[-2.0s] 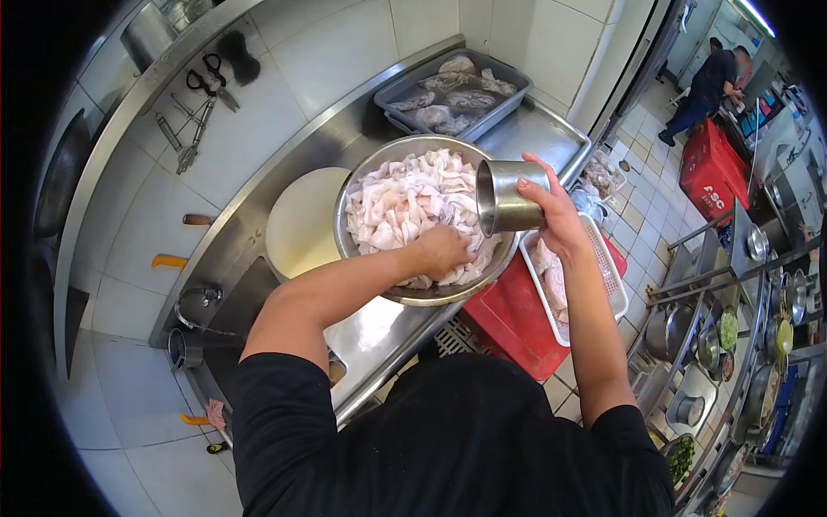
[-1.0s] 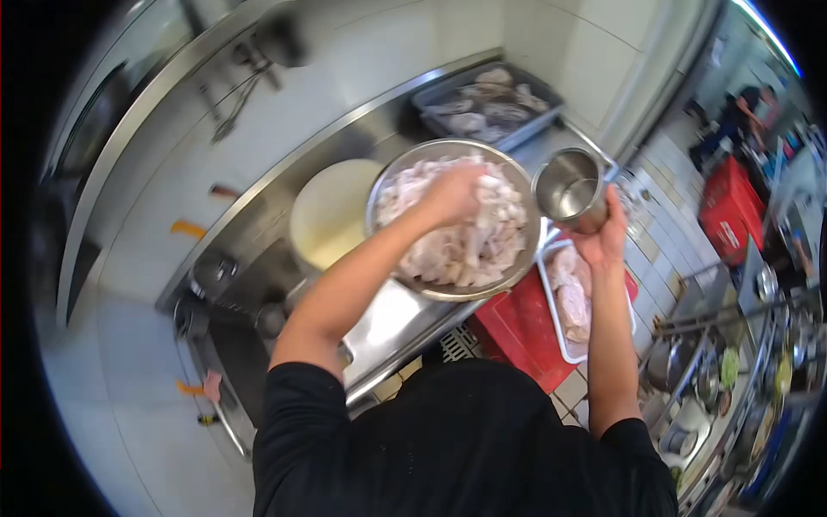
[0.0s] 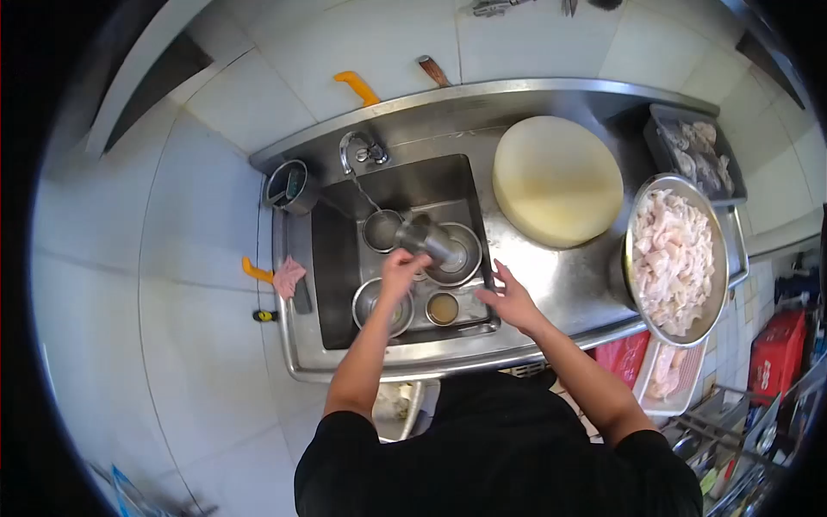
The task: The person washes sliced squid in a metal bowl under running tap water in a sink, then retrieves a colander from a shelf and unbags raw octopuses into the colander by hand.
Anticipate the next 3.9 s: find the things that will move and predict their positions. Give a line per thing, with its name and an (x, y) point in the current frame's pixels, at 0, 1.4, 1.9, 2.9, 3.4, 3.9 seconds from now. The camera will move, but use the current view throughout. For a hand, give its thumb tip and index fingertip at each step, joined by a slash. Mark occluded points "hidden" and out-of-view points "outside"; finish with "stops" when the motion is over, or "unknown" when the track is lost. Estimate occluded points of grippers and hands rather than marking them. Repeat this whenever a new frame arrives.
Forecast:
stainless steel cup: (425, 240) (382, 202) (382, 212) (732, 344) (729, 377) (724, 303)
portion of sliced squid: hidden hidden hidden hidden (698, 253) (750, 239)
left hand: (427, 261)/(419, 262) (394, 216)/(379, 218) (362, 211)/(384, 225) (751, 288)/(736, 285) (700, 269)/(700, 251) (752, 247)/(753, 241)
right hand: (476, 292)/(495, 259) (557, 349)/(565, 333) (567, 358)/(575, 342) (730, 369)/(745, 327) (721, 391)/(738, 378) (707, 320)/(726, 324)

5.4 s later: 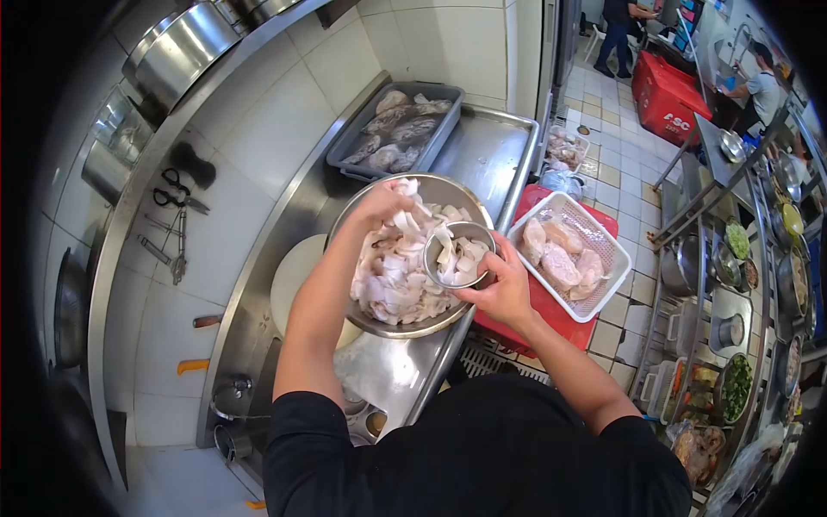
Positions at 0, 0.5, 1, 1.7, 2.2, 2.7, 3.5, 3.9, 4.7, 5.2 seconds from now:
stainless steel cup: (460, 256) (434, 257) (451, 265) (463, 259) (418, 249) (436, 255) (455, 267) (445, 265) (589, 232) (629, 266)
portion of sliced squid: (459, 260) (430, 255) (450, 268) (461, 261) (412, 242) (434, 254) (454, 266) (443, 265) (587, 228) (628, 266)
left hand: (415, 208)/(417, 195) (433, 243)/(437, 229) (454, 224)/(429, 206) (422, 207)/(425, 195) (417, 238)/(423, 215) (436, 229)/(436, 220) (427, 234)/(434, 234) (442, 245)/(444, 239) (556, 185)/(575, 202) (650, 228)/(637, 236)
right hand: (460, 289)/(483, 273) (432, 284)/(455, 265) (452, 301)/(475, 286) (466, 295)/(488, 279) (419, 277)/(442, 257) (442, 289)/(465, 269) (462, 303)/(485, 281) (446, 301)/(471, 283) (605, 269)/(626, 247) (633, 299)/(649, 276)

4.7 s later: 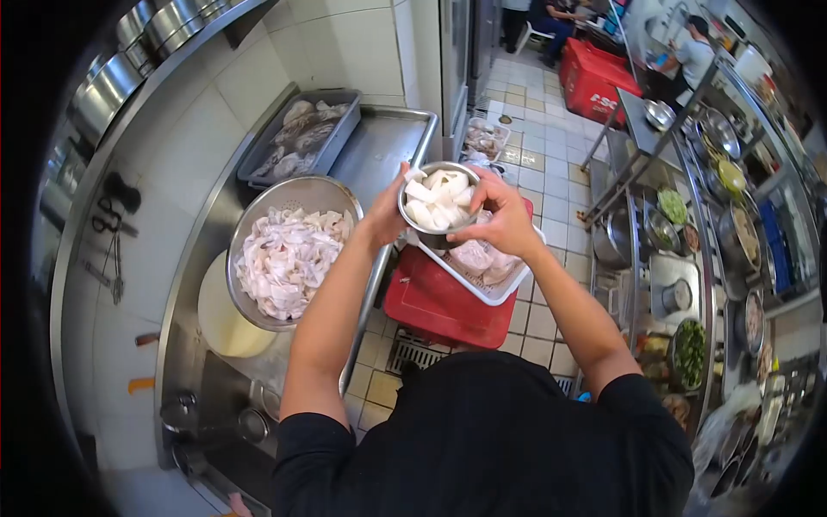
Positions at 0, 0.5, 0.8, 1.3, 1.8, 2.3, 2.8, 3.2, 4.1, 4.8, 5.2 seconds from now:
stainless steel cup: (441, 203) (488, 232) (520, 229) (690, 203) (770, 208) (757, 229) hidden hidden hidden hidden hidden
portion of sliced squid: (438, 199) (487, 232) (520, 228) (692, 197) (772, 204) hidden hidden hidden hidden hidden hidden
left hand: (404, 163)/(435, 178) (507, 187)/(497, 199) (525, 202)/(527, 191) (628, 187)/(633, 181) (582, 208)/(581, 209) (552, 212)/(549, 211) (556, 230)/(550, 224) (483, 233)/(481, 234) (302, 253)/(297, 237) (310, 268)/(288, 231) (294, 259)/(285, 230)
right hand: (454, 237)/(477, 211) (500, 266)/(519, 240) (520, 271)/(547, 248) (682, 221)/(698, 224) (765, 201)/(771, 216) (757, 220)/(762, 233) (748, 240)/(752, 245) (753, 201)/(756, 208) (386, 176)/(387, 162) (283, 170)/(281, 154) (290, 172)/(284, 161)

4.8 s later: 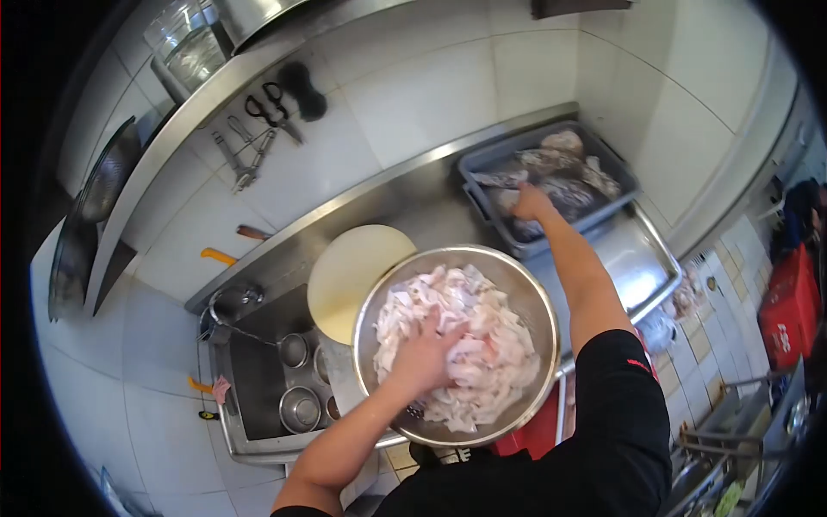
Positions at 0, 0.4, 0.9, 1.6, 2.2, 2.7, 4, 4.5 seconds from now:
clear plastic bag of squid: (513, 203) (508, 204) (516, 194) (434, 323) (433, 333) (423, 349) (455, 320) (463, 320)
left hand: (453, 383)/(465, 325) (447, 357)/(463, 316) (444, 368)/(458, 320) (436, 319)/(435, 298) (425, 347)/(410, 335) (411, 368)/(404, 351) (442, 323)/(434, 302) (436, 311)/(429, 301)
right hand: (511, 207)/(520, 186) (516, 211)/(518, 191) (517, 168)/(514, 162) (434, 291)/(432, 281) (439, 324)/(424, 297) (415, 382)/(409, 330) (455, 349)/(479, 290) (469, 343)/(489, 303)

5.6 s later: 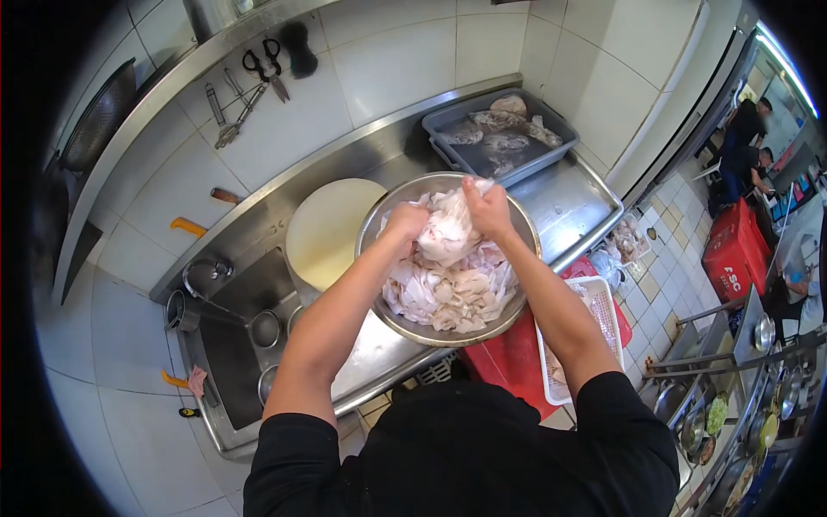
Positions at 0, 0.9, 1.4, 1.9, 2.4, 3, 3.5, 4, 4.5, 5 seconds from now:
clear plastic bag of squid: (447, 227) (447, 240) (440, 239) (455, 228) (458, 219) (472, 178) (452, 188) (456, 217) (453, 216) (446, 217)
left hand: (435, 211)/(436, 217) (443, 198)/(450, 203) (456, 175)/(463, 178) (453, 206)/(458, 205) (448, 172)/(444, 174) (456, 158)/(446, 146) (441, 182)/(437, 177) (457, 211)/(460, 202) (446, 199)/(444, 195) (437, 196)/(431, 198)
right hand: (463, 184)/(466, 199) (464, 173)/(460, 201) (463, 179)/(458, 200) (487, 241)/(481, 216) (513, 209)/(497, 195) (534, 152)/(526, 147) (494, 166)/(488, 154) (468, 166)/(462, 163) (458, 189)/(456, 182) (450, 172)/(449, 178)

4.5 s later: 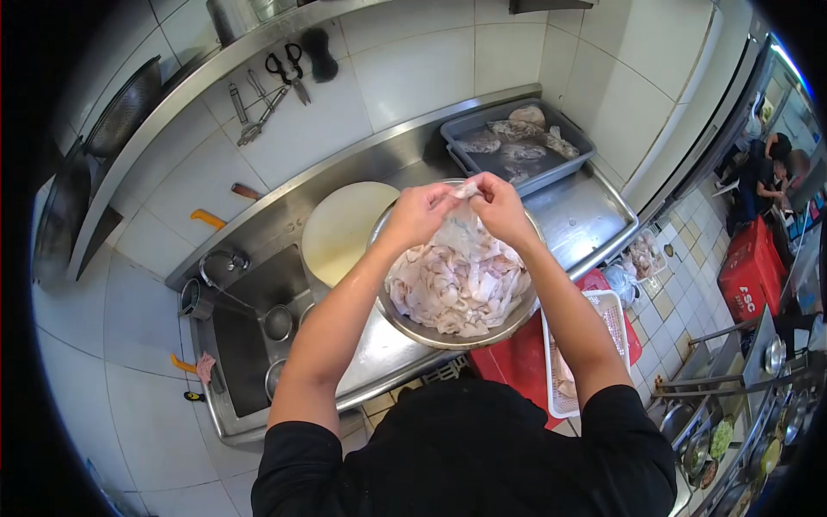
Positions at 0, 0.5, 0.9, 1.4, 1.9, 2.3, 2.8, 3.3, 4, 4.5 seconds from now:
clear plastic bag of squid: (463, 222) (456, 223) (445, 190) (445, 205) (368, 214) (204, 390) (281, 465) hidden hidden hidden
left hand: (453, 205)/(453, 200) (444, 201)/(438, 203) (426, 171)/(428, 171) (414, 182)/(413, 185) (327, 202)/(337, 206) (174, 396)/(184, 376) (246, 466)/(239, 471) (406, 321)/(392, 276) (457, 264)/(465, 230) (462, 253)/(462, 220)
right hand: (466, 195)/(464, 189) (458, 178)/(457, 184) (451, 197)/(449, 191) (458, 190)/(447, 187) (479, 257)/(471, 208) (488, 249)/(462, 204) (477, 250)/(447, 196) (472, 275)/(464, 216) (487, 254)/(472, 213) (478, 234)/(475, 218)

